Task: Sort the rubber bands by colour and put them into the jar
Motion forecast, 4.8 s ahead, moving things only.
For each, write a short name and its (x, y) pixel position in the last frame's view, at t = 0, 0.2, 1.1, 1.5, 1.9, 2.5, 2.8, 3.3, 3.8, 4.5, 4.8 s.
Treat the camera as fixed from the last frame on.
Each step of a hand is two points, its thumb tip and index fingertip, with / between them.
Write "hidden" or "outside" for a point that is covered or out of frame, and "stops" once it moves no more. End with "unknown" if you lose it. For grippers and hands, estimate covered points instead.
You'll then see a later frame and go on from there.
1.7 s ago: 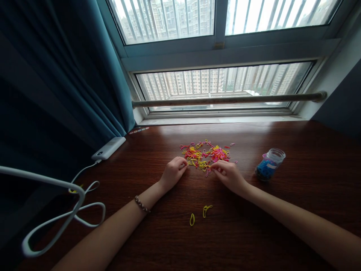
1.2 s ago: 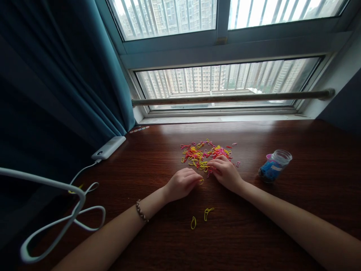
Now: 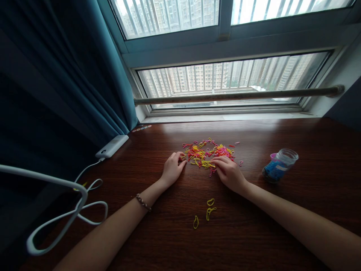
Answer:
yellow rubber band: (211, 165) (209, 172) (197, 198) stops
yellow rubber band: hidden hidden (187, 158) (211, 201) (209, 209) (209, 209) (209, 209) hidden hidden hidden hidden
yellow rubber band: hidden hidden hidden hidden (209, 165) (200, 183) (200, 183) (202, 185) (204, 188) (201, 209) (201, 209)
yellow rubber band: hidden hidden hidden hidden hidden (194, 166) (198, 168) (207, 201) stops
left hand: (185, 161)/(185, 158) (186, 161)/(186, 159) (187, 159)/(186, 161) (209, 203)/(212, 202) (193, 167)/(194, 169) (192, 168)/(194, 168) (194, 170)/(197, 169) (205, 185)/(208, 182) (206, 185)/(201, 186) (193, 165)/(196, 166) (194, 167)/(198, 167)
right hand: (217, 167)/(210, 165) (216, 173)/(209, 174) (215, 171)/(207, 169) (214, 170)/(206, 165) (216, 170)/(209, 169) (217, 168)/(211, 167) (218, 168)/(210, 167) (218, 167)/(212, 167) stops

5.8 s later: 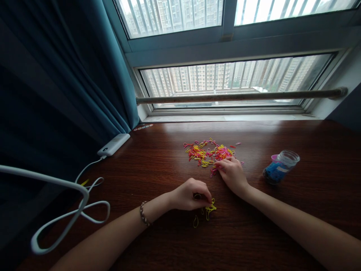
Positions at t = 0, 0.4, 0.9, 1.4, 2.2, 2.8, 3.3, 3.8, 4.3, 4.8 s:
yellow rubber band: (212, 204) (210, 216) hidden hidden hidden hidden hidden hidden hidden hidden
yellow rubber band: (209, 182) (205, 200) (205, 200) (205, 200) (205, 200) hidden hidden hidden hidden hidden
yellow rubber band: hidden hidden hidden hidden hidden hidden hidden (211, 163) (206, 173) (205, 176)
left hand: (211, 206)/(211, 205) (195, 168)/(196, 168) (193, 166)/(199, 161) (198, 172)/(203, 168) (197, 169)/(202, 166) (197, 171)/(201, 168) (195, 168)/(196, 169) (190, 163)/(194, 159) (187, 161)/(188, 157) (182, 159)/(189, 156)
right hand: (219, 167)/(214, 166) (218, 165)/(214, 165) (210, 180)/(204, 178) (214, 168)/(209, 164) (212, 173)/(206, 171) (214, 168)/(208, 164) (217, 167)/(210, 161) (216, 168)/(210, 165) (213, 177)/(208, 180) (212, 182)/(207, 184)

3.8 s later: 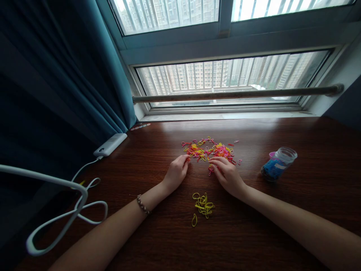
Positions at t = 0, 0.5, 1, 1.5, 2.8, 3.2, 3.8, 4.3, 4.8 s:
yellow rubber band: (209, 162) (204, 172) (203, 174) (207, 221) (199, 228) stops
yellow rubber band: hidden hidden hidden hidden hidden hidden hidden (186, 155) (205, 192)
left hand: (188, 162)/(192, 158) (185, 160)/(186, 155) (180, 158)/(187, 155) (183, 155)/(184, 153) (184, 160)/(189, 153) (184, 160)/(188, 153) (182, 156)/(184, 152) (185, 158)/(186, 159) (203, 188)/(206, 187)
right hand: (214, 166)/(208, 163) (211, 175)/(206, 179) (210, 180)/(205, 182) (208, 198)/(206, 208) (214, 164)/(211, 169) (214, 165)/(210, 169) (217, 160)/(212, 163) (214, 163)/(208, 162) (219, 157)/(211, 156)

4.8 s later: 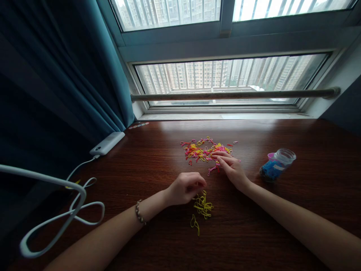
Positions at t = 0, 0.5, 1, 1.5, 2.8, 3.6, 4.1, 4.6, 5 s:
yellow rubber band: (204, 193) (204, 201) (204, 201) (205, 198) (205, 198) hidden hidden hidden hidden
yellow rubber band: hidden hidden hidden (212, 158) (192, 196) stops
yellow rubber band: hidden hidden hidden hidden (217, 155) (199, 197) (204, 200) hidden hidden
yellow rubber band: hidden hidden hidden hidden hidden (186, 148) (187, 148) (207, 193) (223, 203)
left hand: (202, 188)/(205, 188) (204, 200)/(206, 201) (202, 203)/(206, 203) (202, 191)/(205, 192) (184, 145)/(184, 145) (185, 146)/(185, 146) (187, 147)/(184, 148) (207, 196)/(208, 196) (189, 148)/(190, 148)
right hand: (218, 158)/(210, 157) (216, 161)/(213, 161) (216, 159)/(213, 158) (216, 161)/(213, 157) (220, 158)/(216, 157) (205, 194)/(200, 196) (205, 194)/(200, 198) (228, 152)/(225, 148) (227, 157)/(222, 151)

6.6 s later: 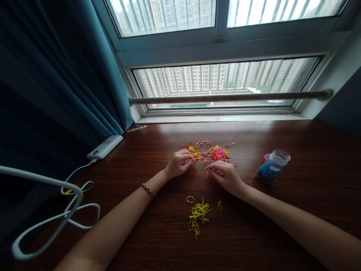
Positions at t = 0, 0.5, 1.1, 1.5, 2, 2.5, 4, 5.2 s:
yellow rubber band: hidden hidden hidden (203, 158) (195, 157) (206, 202) hidden hidden
left hand: (195, 160)/(196, 162) (199, 163)/(202, 163) (199, 164)/(204, 163) (199, 165)/(206, 164) (195, 157)/(195, 155) (213, 189)/(215, 191) (188, 154)/(189, 152) (191, 157)/(193, 156)
right hand: (210, 170)/(206, 172) (211, 169)/(205, 162) (217, 159)/(209, 156) (214, 164)/(209, 163) (218, 160)/(214, 159) (216, 165)/(213, 158) (224, 155)/(222, 147) (222, 155)/(219, 152)

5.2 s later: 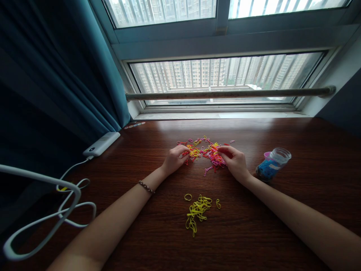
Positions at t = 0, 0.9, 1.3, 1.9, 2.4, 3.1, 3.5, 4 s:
yellow rubber band: (217, 149) (199, 195) (196, 190) stops
yellow rubber band: (190, 151) (189, 153) (200, 169) (213, 202) (213, 202) (213, 202) (213, 202) hidden
yellow rubber band: hidden hidden hidden hidden hidden hidden (219, 151) (200, 199)
left hand: (189, 155)/(191, 153) (189, 153)/(190, 155) (200, 168)/(198, 172) (201, 166)/(192, 174) (184, 150)/(185, 144) (186, 152)/(188, 145) stops
right hand: (221, 153)/(218, 150) (201, 187)/(200, 188) (229, 145)/(224, 149) (219, 158)/(216, 151) (220, 151)/(222, 145) (219, 153)/(219, 147) (221, 153)/(218, 151) (205, 197)/(197, 199)

